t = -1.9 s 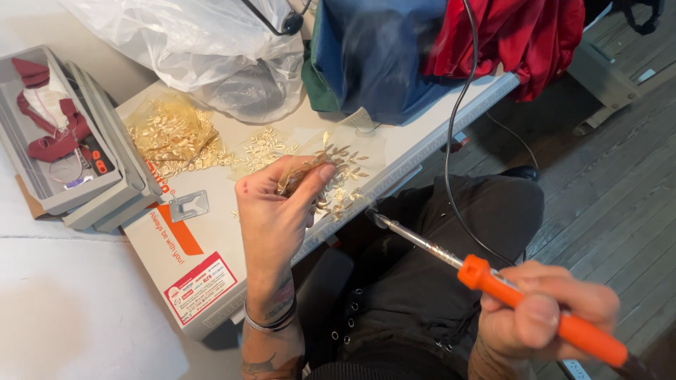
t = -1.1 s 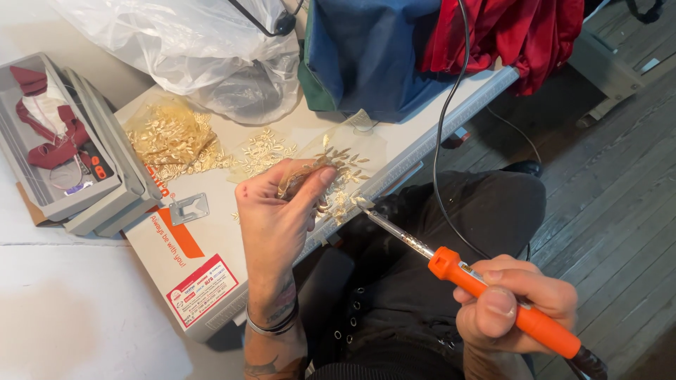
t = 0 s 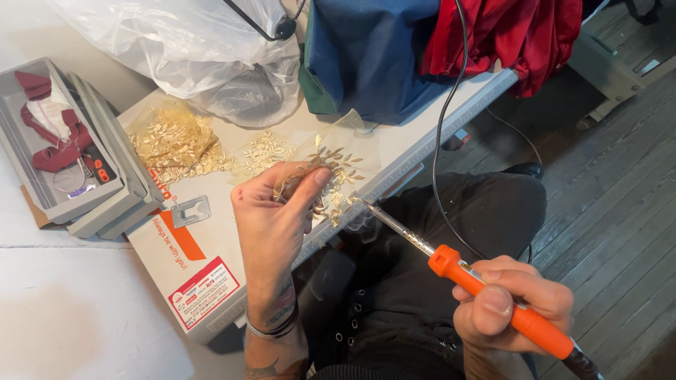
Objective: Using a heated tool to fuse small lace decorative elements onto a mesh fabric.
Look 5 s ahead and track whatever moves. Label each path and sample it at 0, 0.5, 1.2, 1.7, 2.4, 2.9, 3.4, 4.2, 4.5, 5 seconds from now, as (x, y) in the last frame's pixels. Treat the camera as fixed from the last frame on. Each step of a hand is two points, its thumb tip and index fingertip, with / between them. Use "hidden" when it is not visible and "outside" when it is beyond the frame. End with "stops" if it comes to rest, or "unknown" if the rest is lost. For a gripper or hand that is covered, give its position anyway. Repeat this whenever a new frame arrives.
orange-handled soldering iron: (449, 264) (454, 275) (444, 267) (444, 269) (462, 195) (449, 176) (457, 180) (478, 178) (487, 183) (514, 181)
gold leaf lace piece on mesh: (325, 177) (325, 178) (328, 181) (325, 179) (221, 175) (238, 175) (325, 166) (326, 168) (326, 162) (326, 162)
left hand: (323, 170)/(324, 171) (323, 171)/(322, 172) (326, 173)/(325, 173) (324, 173)/(324, 172) (205, 153)/(211, 156) (229, 162)/(230, 167) (324, 161)/(303, 142) (341, 163)/(341, 155) (360, 171)/(354, 154) (320, 164)/(302, 149)
right hand: (494, 295)/(510, 272) (505, 306)/(517, 288) (489, 298)/(507, 277) (486, 300)/(504, 279) (518, 193)/(526, 184) (489, 168)/(484, 172) (507, 175)/(498, 180) (528, 182)/(518, 189) (535, 190)/(527, 195) (576, 198)/(542, 193)

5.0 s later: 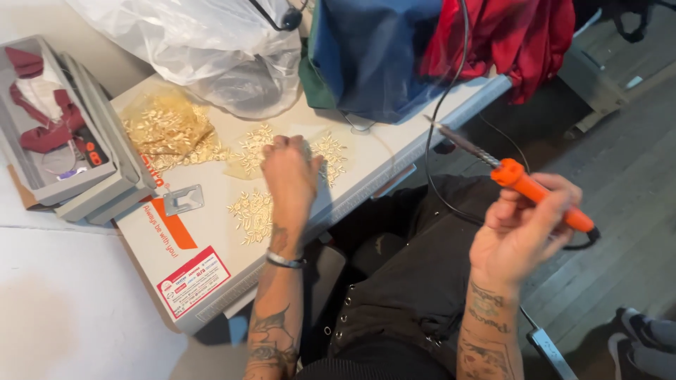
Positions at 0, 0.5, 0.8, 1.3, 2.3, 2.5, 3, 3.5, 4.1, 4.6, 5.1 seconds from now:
orange-handled soldering iron: (511, 175) (560, 198) (552, 199) (537, 194) (475, 263) (481, 274) (409, 215) (345, 195) (397, 188) (488, 254) (467, 252)
gold leaf lace piece on mesh: (328, 156) (324, 140) (315, 150) (322, 155) (317, 157) (326, 163) (298, 157) (284, 175) (239, 156) (294, 156) (347, 167)
left hand: (318, 157)/(301, 141) (323, 149)/(311, 141) (326, 157)/(310, 139) (330, 166)/(327, 157) (314, 160)/(308, 144) (322, 164)/(316, 152) (291, 158)/(280, 149) (282, 171)/(266, 166) (237, 153)/(226, 145) (291, 163)/(282, 151) (337, 172)/(325, 160)
right hand: (570, 192)/(537, 188) (609, 221)/(576, 215) (604, 218)/(572, 218) (589, 205)/(562, 209) (530, 273)/(536, 268) (529, 292)/(557, 286) (410, 224)/(415, 216) (323, 233)/(328, 201) (399, 211)/(418, 196) (553, 285)/(560, 268) (541, 263)/(551, 261)

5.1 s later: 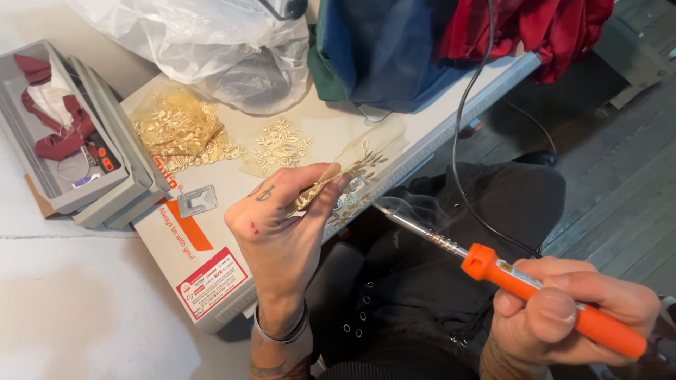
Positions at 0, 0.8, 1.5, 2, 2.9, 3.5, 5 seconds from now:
orange-handled soldering iron: (484, 264) (476, 259) (469, 255) (475, 255) (477, 256) (480, 266) (475, 267)
gold leaf lace piece on mesh: (351, 179) (363, 188) (363, 192) (367, 193) (366, 193) (373, 198) (358, 187)
left hand: (341, 179)/(329, 167) (359, 190)/(350, 175) (360, 193)/(354, 179) (361, 195)/(355, 181) (357, 195)/(348, 181) (356, 204)/(361, 187) (348, 187)/(339, 173)
right hand: (568, 281)/(578, 275) (540, 286)/(559, 271) (527, 281)/(556, 268) (538, 279)/(559, 269) (537, 279)/(557, 271) (557, 278)/(572, 276) (543, 289)/(559, 277)

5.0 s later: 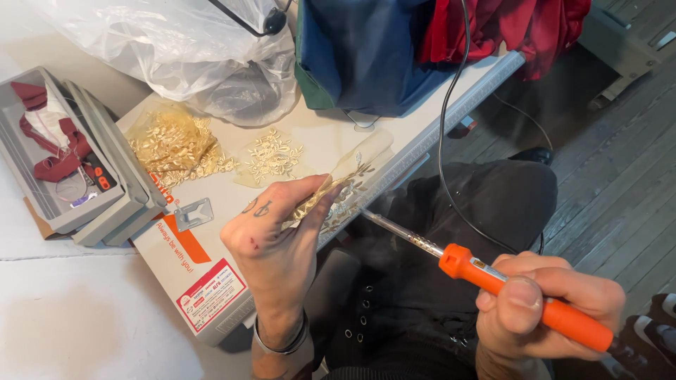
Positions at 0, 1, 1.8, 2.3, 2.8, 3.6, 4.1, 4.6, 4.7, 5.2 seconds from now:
orange-handled soldering iron: (459, 263) (452, 257) (450, 276) (441, 266) (439, 271) (465, 268) (458, 266) stops
gold leaf lace piece on mesh: (340, 190) (342, 192) (322, 187) (329, 190) (326, 191) (333, 193) (339, 196) stops
left hand: (332, 191)/(320, 178) (334, 193)/(320, 181) (308, 187)/(299, 173) (314, 191)/(304, 177) (311, 189)/(303, 175) (319, 192)/(309, 179) (330, 195)/(316, 184) stops
right hand: (522, 281)/(543, 268) (511, 276)/(531, 261) (513, 293)/(538, 283) (501, 281)/(526, 273) (500, 288)/(524, 277) (531, 290)/(555, 281) (524, 291)/(551, 283) (518, 288)/(545, 279) stops

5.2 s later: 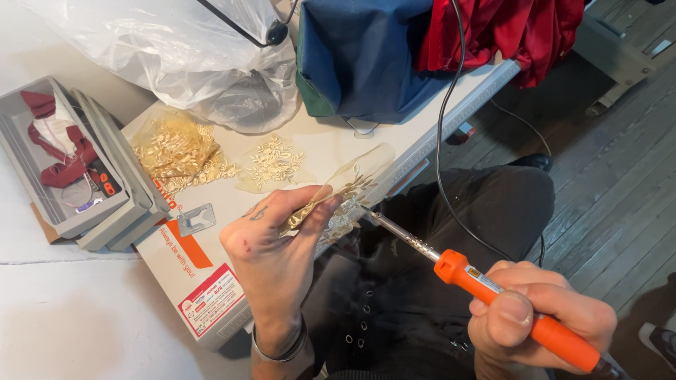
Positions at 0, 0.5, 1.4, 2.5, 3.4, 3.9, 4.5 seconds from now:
orange-handled soldering iron: (455, 268) (451, 270) (456, 268) (475, 273) (467, 261) (468, 265) (490, 282)
right hand: (516, 289)/(543, 283) (512, 291)/(539, 281) (517, 294)/(541, 286) (553, 286)/(561, 287) (534, 275)/(554, 269) (532, 288)/(553, 275) (569, 299)/(567, 297)

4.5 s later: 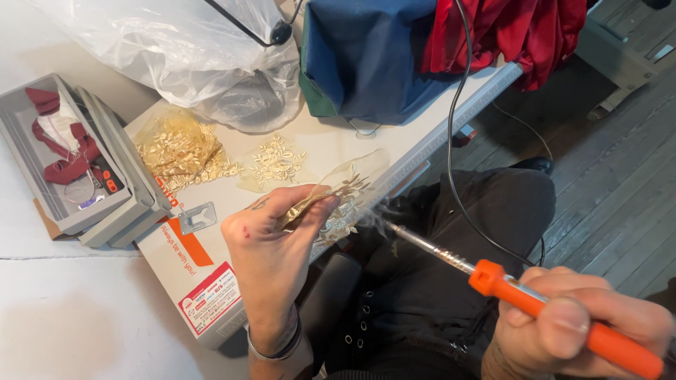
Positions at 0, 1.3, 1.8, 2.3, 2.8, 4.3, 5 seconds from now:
orange-handled soldering iron: (491, 280) (464, 264) (463, 260) (463, 263) (486, 285) (457, 266) (453, 262)
gold leaf lace piece on mesh: (340, 199) (353, 208) (353, 208) (350, 206) (338, 198) (352, 209) (355, 210)
left hand: (329, 197)/(321, 186) (347, 205)/(336, 194) (346, 206)/(335, 195) (341, 203)/(328, 192) (331, 195)/(317, 187) (346, 204)/(332, 195) (348, 208)/(337, 196)
right hand: (570, 296)/(568, 295) (526, 286)/(552, 276) (525, 281)/(548, 269) (522, 283)/(537, 276) (555, 306)/(556, 307) (517, 293)/(542, 283) (513, 286)/(541, 276)

